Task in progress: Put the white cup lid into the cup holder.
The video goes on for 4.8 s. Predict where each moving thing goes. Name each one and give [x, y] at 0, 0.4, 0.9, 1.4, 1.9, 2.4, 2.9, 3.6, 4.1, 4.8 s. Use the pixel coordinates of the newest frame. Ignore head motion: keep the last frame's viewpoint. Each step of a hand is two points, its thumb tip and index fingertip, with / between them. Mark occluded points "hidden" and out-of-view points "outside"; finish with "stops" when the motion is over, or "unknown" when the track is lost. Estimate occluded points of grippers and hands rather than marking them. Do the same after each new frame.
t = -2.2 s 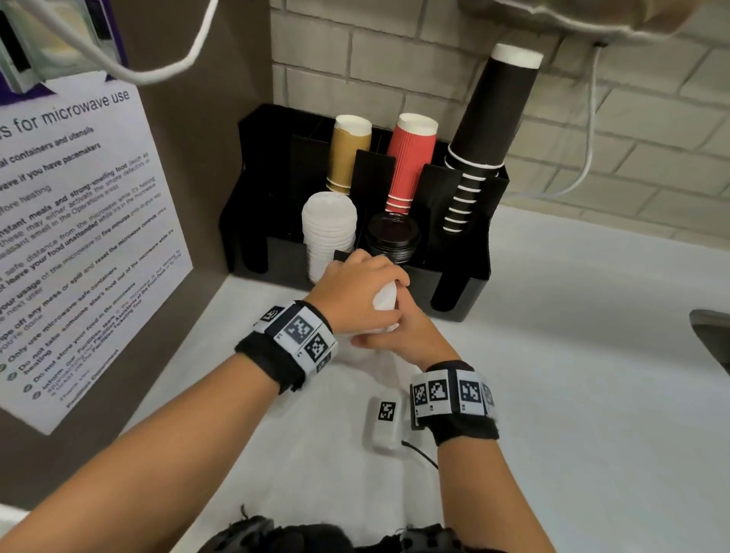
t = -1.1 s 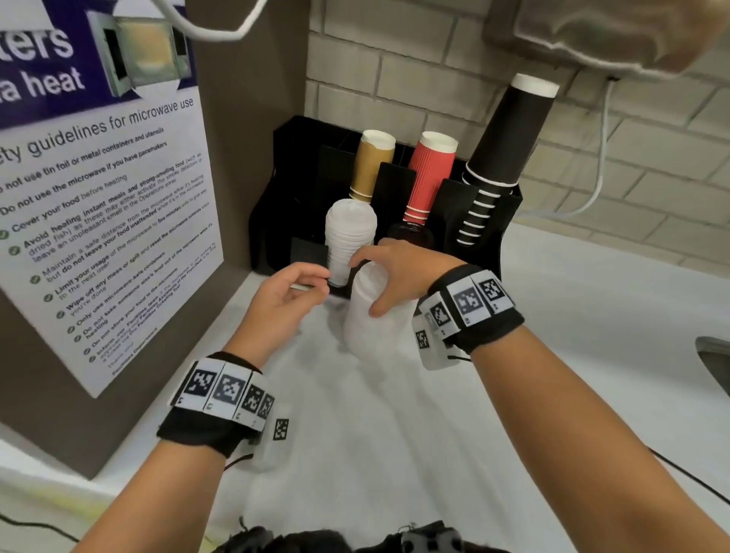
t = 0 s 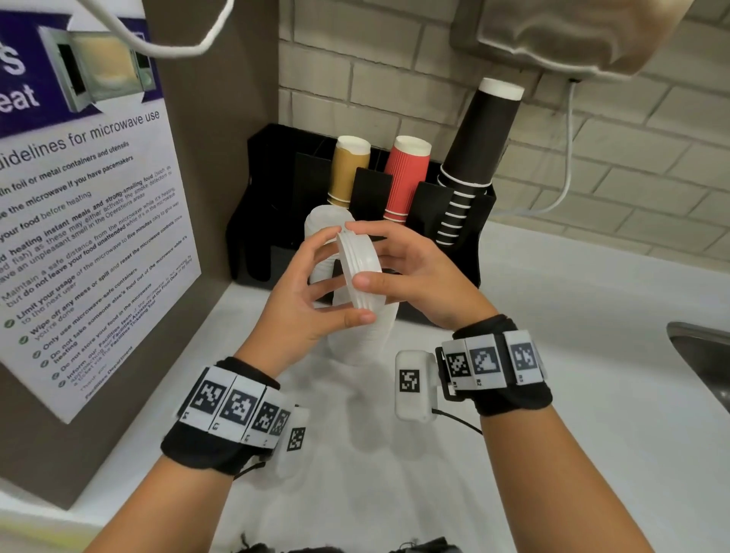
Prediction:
small stack of white cup lids: [362, 269] [389, 235] [440, 258] [436, 283] [432, 307] [439, 299] [439, 299] [439, 299] [439, 299] hidden
small stack of white cup lids: hidden [367, 292] [367, 292] [367, 292] [367, 292] [367, 292] [367, 276] [380, 274] [433, 235] [435, 296]
left hand: [372, 315]/[342, 227] [375, 302]/[344, 212] [331, 276]/[319, 242] [336, 279]/[330, 250] [334, 280]/[331, 256] [332, 277]/[331, 257] [334, 280]/[329, 250] [390, 322]/[364, 230] [369, 309]/[342, 225] [342, 297]/[328, 254]
right hand: [352, 279]/[346, 227] [374, 256]/[380, 202] [439, 287]/[445, 240] [433, 314]/[427, 277] [430, 314]/[423, 278] [365, 291]/[360, 257] [355, 308]/[354, 254] [375, 287]/[374, 237] [418, 252]/[437, 208] [431, 310]/[424, 270]

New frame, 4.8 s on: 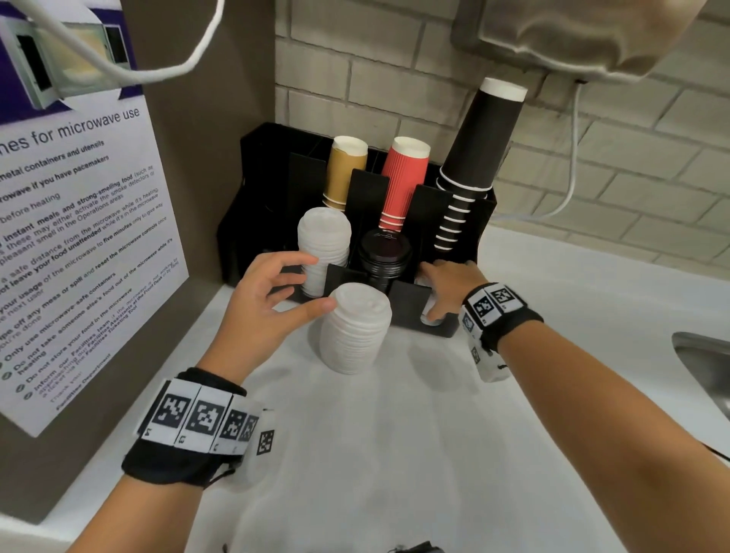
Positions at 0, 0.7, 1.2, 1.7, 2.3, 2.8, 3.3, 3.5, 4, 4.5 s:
small stack of white cup lids: [359, 307] [359, 307] [345, 306] [359, 272] [356, 302] [359, 298] [447, 236] [447, 262] [428, 288] [429, 297]
left hand: [329, 306]/[317, 261] [322, 303]/[313, 264] [296, 284]/[304, 269] [351, 326]/[323, 245] [373, 345]/[354, 256] [376, 344]/[354, 247] [334, 314]/[320, 255] [312, 297]/[304, 264] [307, 298]/[302, 270] [304, 297]/[299, 269]
right hand: [427, 317]/[422, 275] [436, 318]/[431, 285] [324, 332]/[340, 275] [338, 289]/[359, 243] [359, 311]/[360, 255] [357, 313]/[361, 254] [430, 248]/[458, 210] [437, 285]/[440, 244] [431, 316]/[420, 274] [436, 316]/[431, 284]

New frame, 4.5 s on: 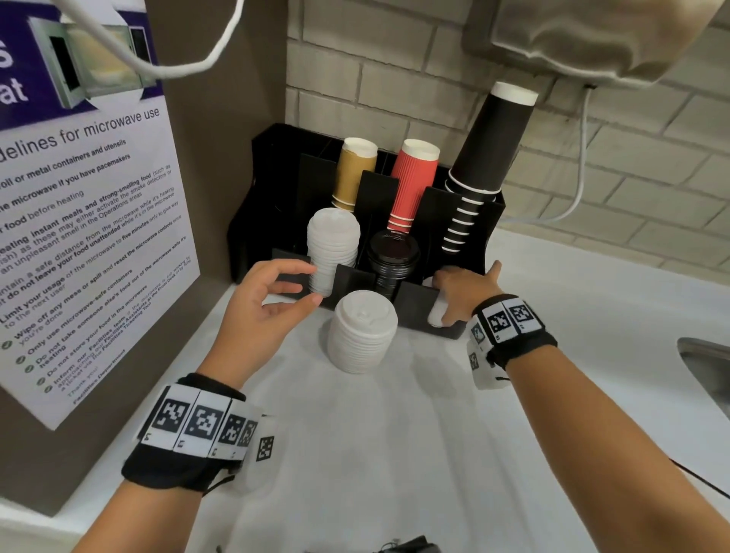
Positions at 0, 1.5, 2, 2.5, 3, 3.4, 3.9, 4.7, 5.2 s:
small stack of white cup lids: [437, 299] [451, 294] [451, 294] [451, 294] hidden hidden hidden hidden hidden
small stack of white cup lids: [366, 314] [368, 303] [378, 304] [464, 257] [442, 283] [442, 288] stops
small stack of white cup lids: hidden hidden hidden [368, 320] [368, 320] [368, 320] [368, 320] [357, 292] [368, 313]
left hand: [316, 296]/[312, 269] [378, 345]/[360, 254] [387, 349]/[366, 255] [335, 317]/[323, 263] [330, 316]/[319, 273] [331, 314]/[321, 273] [318, 299]/[312, 272] [342, 331]/[323, 262] [382, 352]/[362, 266]
right hand: [443, 317]/[438, 286] [368, 306]/[367, 259] [363, 323]/[375, 267] [446, 273]/[457, 235] [443, 302]/[434, 266] [435, 313]/[438, 276] [438, 320]/[441, 283] [336, 313]/[349, 266] [373, 317]/[371, 269]

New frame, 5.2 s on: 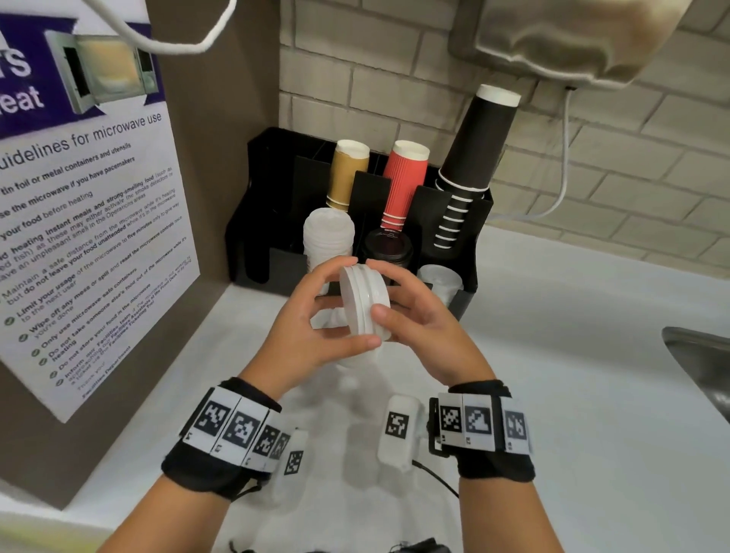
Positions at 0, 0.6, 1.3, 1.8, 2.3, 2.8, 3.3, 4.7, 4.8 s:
small stack of white cup lids: [365, 302] [371, 316] [393, 306] [428, 253] [436, 267] [430, 271] [443, 270] stops
small stack of white cup lids: hidden hidden hidden [359, 321] [359, 321] [359, 321] [359, 321] [356, 303] [354, 303]
left hand: [379, 340]/[357, 261] [382, 357]/[366, 272] [391, 350]/[375, 258] [374, 327]/[349, 242] [315, 297]/[311, 271] [312, 299]/[309, 274] [311, 299]/[311, 277] [377, 352]/[353, 253] [377, 351]/[352, 251]
right hand: [370, 307]/[367, 263] [367, 331]/[369, 274] [376, 325]/[379, 269] [405, 272]/[423, 224] [440, 290]/[425, 252] [431, 301]/[434, 261] [377, 294]/[369, 266] [357, 316]/[352, 263] [356, 315]/[353, 265]

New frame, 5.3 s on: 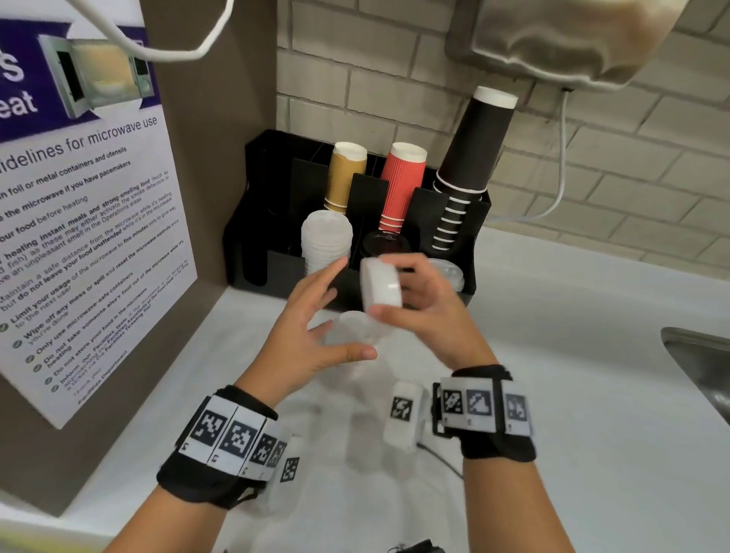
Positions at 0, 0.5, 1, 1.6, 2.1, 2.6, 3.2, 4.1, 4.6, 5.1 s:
small stack of white cup lids: [381, 288] [444, 254] [433, 269] [435, 266] [435, 266] [435, 266] [435, 266] hidden hidden hidden
small stack of white cup lids: [354, 330] [354, 330] [354, 330] [354, 330] [338, 335] [342, 287] [359, 296] [439, 252] [432, 264] [442, 262]
left hand: [372, 355]/[346, 259] [321, 318]/[311, 278] [324, 316]/[313, 279] [318, 305]/[315, 281] [307, 304]/[307, 283] [361, 339]/[336, 256] [377, 354]/[357, 258] [328, 321]/[321, 282] [326, 323]/[321, 286] [311, 307]/[312, 285]
right hand: [367, 313]/[379, 264] [442, 276]/[430, 239] [433, 294]/[425, 254] [421, 297]/[427, 243] [335, 369]/[327, 317] [334, 317]/[335, 263] [353, 325]/[358, 267] [437, 275]/[427, 234] [435, 293]/[428, 245] [430, 296]/[436, 251]

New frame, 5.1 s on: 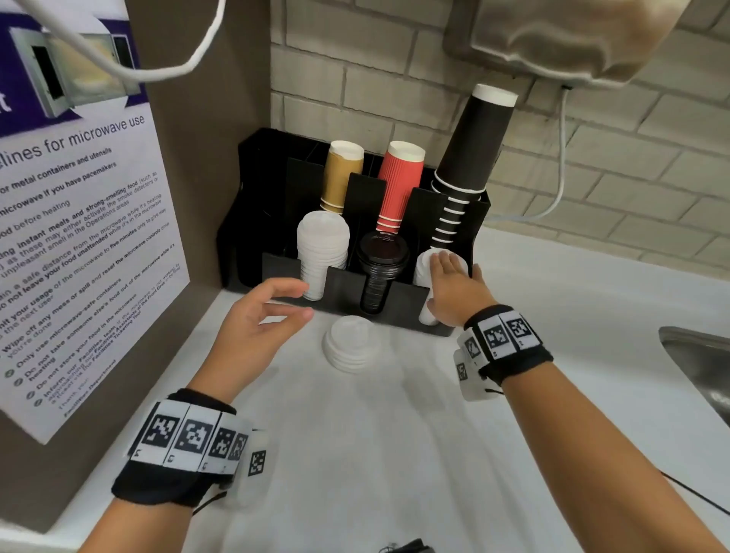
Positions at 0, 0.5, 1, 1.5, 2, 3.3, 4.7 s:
small stack of white cup lids: [352, 343] [338, 349] [346, 313] [370, 326] [373, 325] [437, 253] [436, 261]
left hand: [307, 312]/[308, 289] [303, 315]/[304, 294] [364, 368]/[332, 268] [389, 372]/[370, 279] [395, 387]/[375, 272] [306, 326]/[310, 306] [333, 320]/[339, 299]
right hand: [428, 298]/[434, 252] [343, 382]/[323, 326] [331, 342]/[326, 280] [364, 338]/[361, 279] [364, 342]/[368, 283] [438, 268]/[429, 233] [435, 296]/[437, 250]

